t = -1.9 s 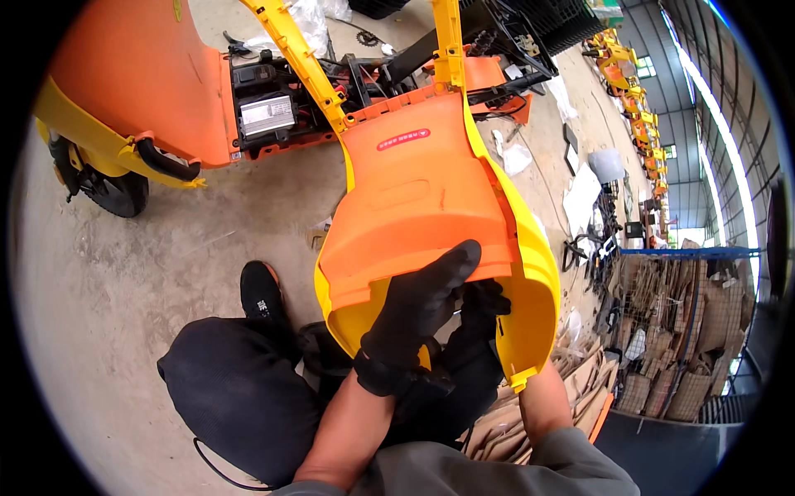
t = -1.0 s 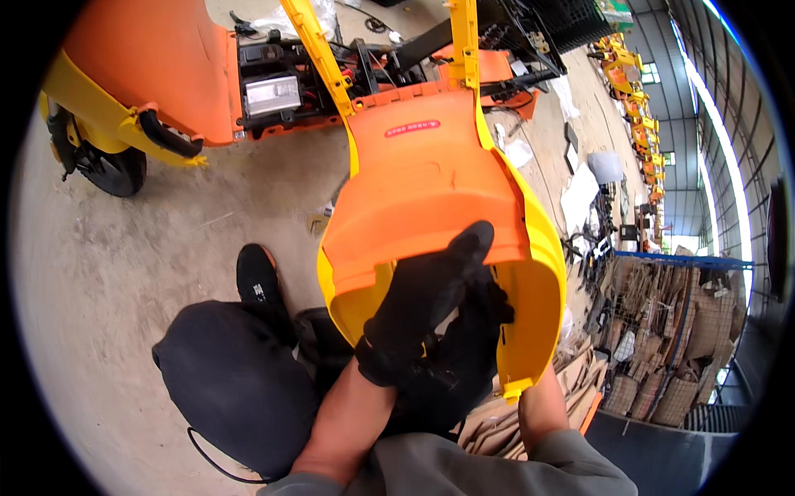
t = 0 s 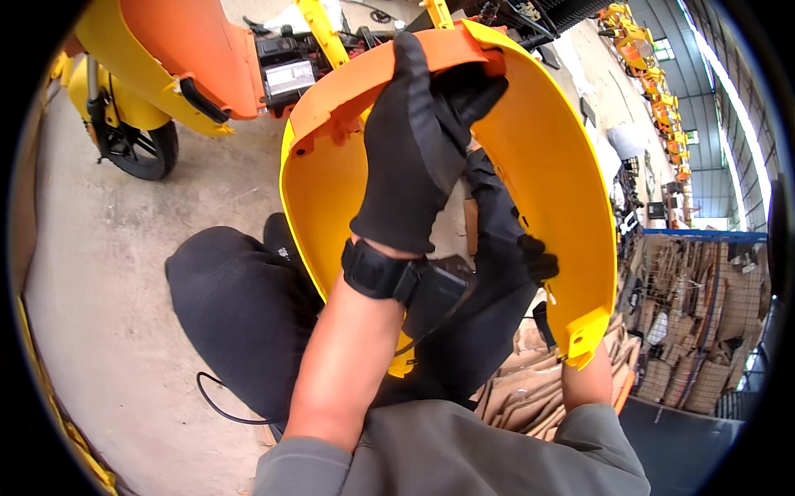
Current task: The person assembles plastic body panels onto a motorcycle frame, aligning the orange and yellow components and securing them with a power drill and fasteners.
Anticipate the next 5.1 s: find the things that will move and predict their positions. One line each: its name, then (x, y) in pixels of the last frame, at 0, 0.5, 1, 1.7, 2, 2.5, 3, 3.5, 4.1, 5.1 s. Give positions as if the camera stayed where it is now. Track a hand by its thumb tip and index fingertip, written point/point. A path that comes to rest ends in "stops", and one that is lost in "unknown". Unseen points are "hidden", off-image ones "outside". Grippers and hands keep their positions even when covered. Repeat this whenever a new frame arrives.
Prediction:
orange and yellow plastic body panel assembly: (453, 149) (469, 135) (446, 133) (461, 124) (493, 80) (412, 67) (303, 126) (429, 148) (369, 131) (437, 153)
left hand: (396, 44)/(462, 39) outside (415, 3)/(364, 6) outside outside unknown
right hand: (575, 217)/(521, 214) (593, 211)/(551, 191) (594, 213)/(560, 185) (602, 195)/(582, 172) (655, 134)/(642, 119) (536, 88)/(520, 66) (489, 102)/(496, 100) (666, 125)/(695, 105) (689, 130)/(698, 96) (711, 149)/(718, 136)

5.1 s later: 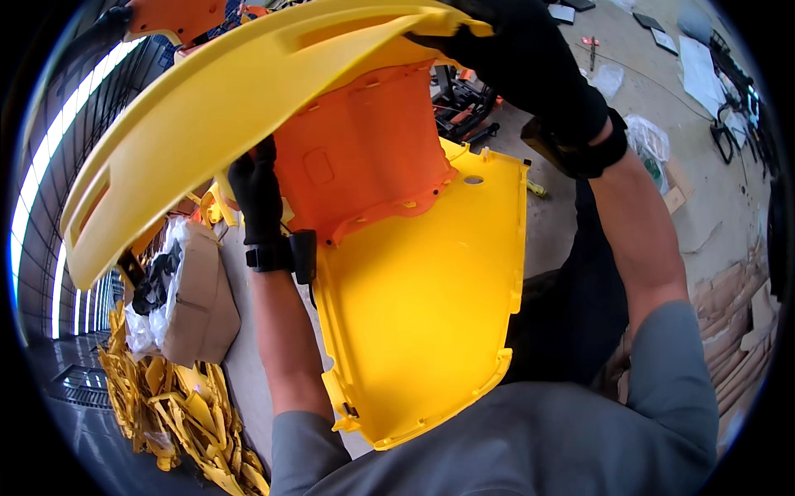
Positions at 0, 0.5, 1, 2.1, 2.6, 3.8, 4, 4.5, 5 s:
orange and yellow plastic body panel assembly: (354, 198) (349, 203) (361, 198) (429, 180) (461, 170) (432, 175) (442, 184) (435, 162) (434, 177)
left hand: (268, 140)/(266, 128) (255, 144)/(257, 135) (261, 141)/(263, 132) (320, 108)/(314, 97) (359, 91)/(349, 73) (397, 143)/(413, 115) (407, 174)/(425, 140) (423, 179)/(432, 151) (422, 193)/(430, 171)
right hand: (436, 36)/(429, 18) (395, 25)/(405, 18) (432, 26)/(432, 11) (551, 76)/(544, 44) (612, 135)/(600, 104) (531, 188)/(517, 198) (528, 212)/(516, 220) (506, 124)/(506, 138) (452, 102)/(441, 115)

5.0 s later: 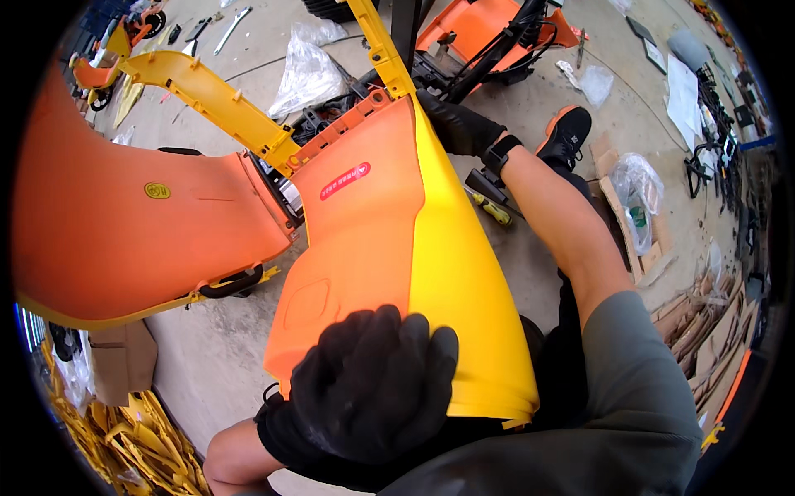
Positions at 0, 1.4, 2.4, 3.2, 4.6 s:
orange and yellow plastic body panel assembly: (397, 254) (406, 260) (409, 253) (413, 251) (492, 300)
left hand: (407, 358)/(431, 337) (384, 336)/(401, 292) (394, 337)/(421, 292) (397, 322)/(423, 276) (325, 152)/(326, 71)
right hand: (419, 90)/(396, 106) (417, 95)/(399, 109) (419, 99)/(405, 111) (417, 92)/(398, 105) (621, 357)/(618, 340)

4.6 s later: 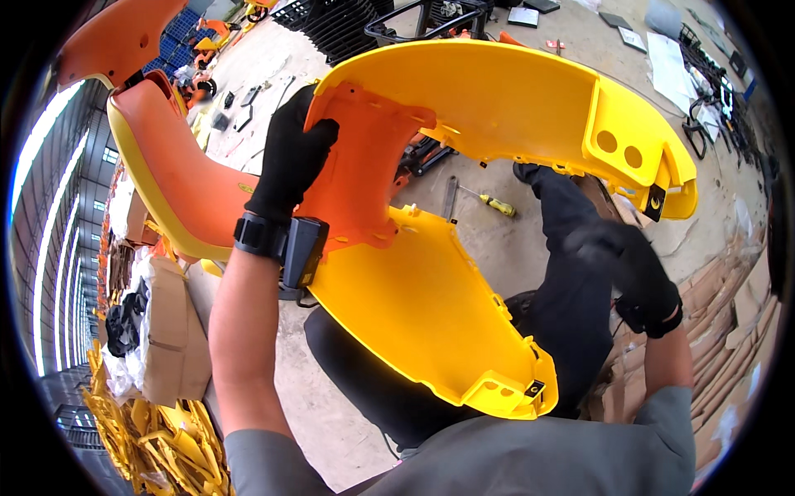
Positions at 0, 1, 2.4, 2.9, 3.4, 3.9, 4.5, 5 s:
orange and yellow plastic body panel assembly: (441, 205) (472, 250) (473, 257) (467, 251) (477, 256) (484, 261) (482, 257) (486, 263)
left hand: (336, 126)/(336, 102) (372, 157)/(392, 110) (428, 159)/(449, 121) (439, 164)/(444, 128) (436, 163)/(454, 128) (434, 163)/(444, 126) (422, 164)/(443, 127) (398, 167)/(404, 128)
right hand: (586, 256)/(578, 242) (397, 144)/(408, 134) (492, 139)/(478, 115) (512, 151)/(482, 127) (504, 154)/(485, 127) (502, 146)/(494, 128) (554, 326)/(550, 303) (624, 244)/(622, 241)

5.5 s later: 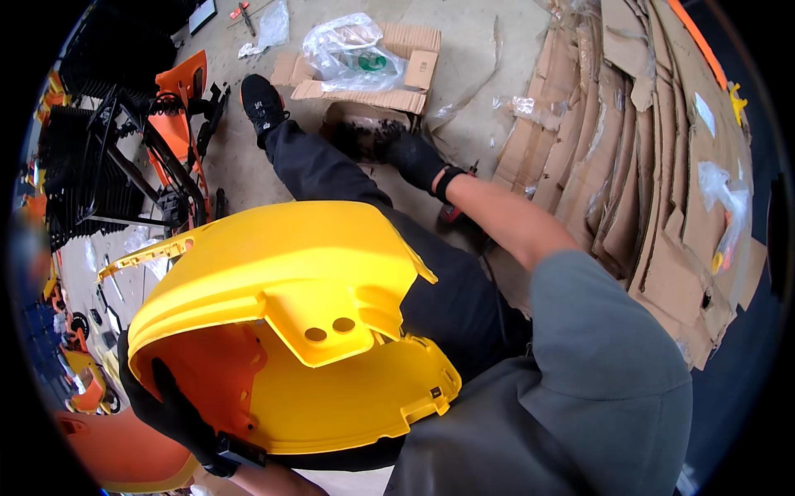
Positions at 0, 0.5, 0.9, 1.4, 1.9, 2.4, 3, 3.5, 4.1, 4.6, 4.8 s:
orange and yellow plastic body panel assembly: (286, 322) (286, 321) (284, 327) (291, 331) (297, 326) (288, 322) (269, 355) (266, 350) (258, 364) (251, 372) (249, 372)
small brown tub of screws: (366, 133) (411, 171) (396, 163) (396, 163) (396, 163) (396, 163) hidden hidden hidden hidden hidden
left hand: (152, 364)/(129, 338) (152, 367)/(135, 346) (148, 378)/(134, 360) (149, 376)/(144, 361) (152, 371)/(133, 346) (153, 365)/(129, 338) (159, 361)/(129, 334) (159, 358)/(129, 329) stops
right hand: (395, 154)/(384, 152) (441, 153)/(444, 152) (411, 164)/(413, 161) (394, 168)/(399, 166) (394, 166)/(395, 156) (464, 159)/(446, 163) (458, 222)/(449, 218) (369, 323)/(351, 314) (166, 335)/(157, 325) (161, 330)/(154, 316) (159, 328)/(155, 315)

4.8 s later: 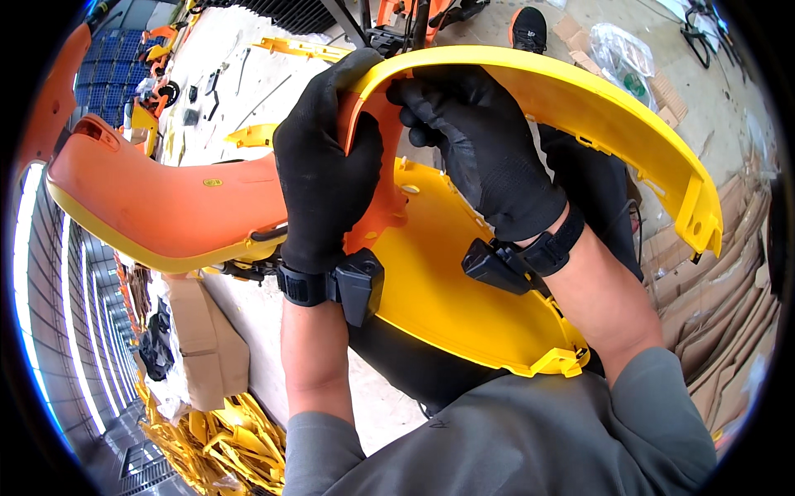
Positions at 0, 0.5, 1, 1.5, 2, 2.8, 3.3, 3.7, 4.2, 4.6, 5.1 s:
orange and yellow plastic body panel assembly: (466, 211) (466, 210) (466, 211) (467, 211) (486, 200) (487, 207) (473, 217) (459, 210) (459, 212) (465, 210) (465, 210)
red power drill: (630, 248) (630, 248) (630, 248) (630, 248) (630, 248) (645, 223) hidden (613, 220) (572, 161) (567, 159) (547, 184)
small black screw: (393, 82) (392, 83) (392, 83) (391, 84) (343, 89) (383, 83) (388, 85) (395, 86) stops
left hand: (363, 116)/(367, 63) (362, 117)/(369, 65) (364, 121)/(373, 62) (360, 121)/(368, 59) (340, 114)/(335, 70) (353, 121)/(359, 65) (363, 114)/(368, 61) (368, 110)/(368, 63) stops
right hand: (413, 89)/(407, 78) (411, 88)/(403, 85) (412, 89)/(394, 91) (424, 86)/(404, 92) (678, 229)/(674, 229) (638, 237)/(645, 231) unknown

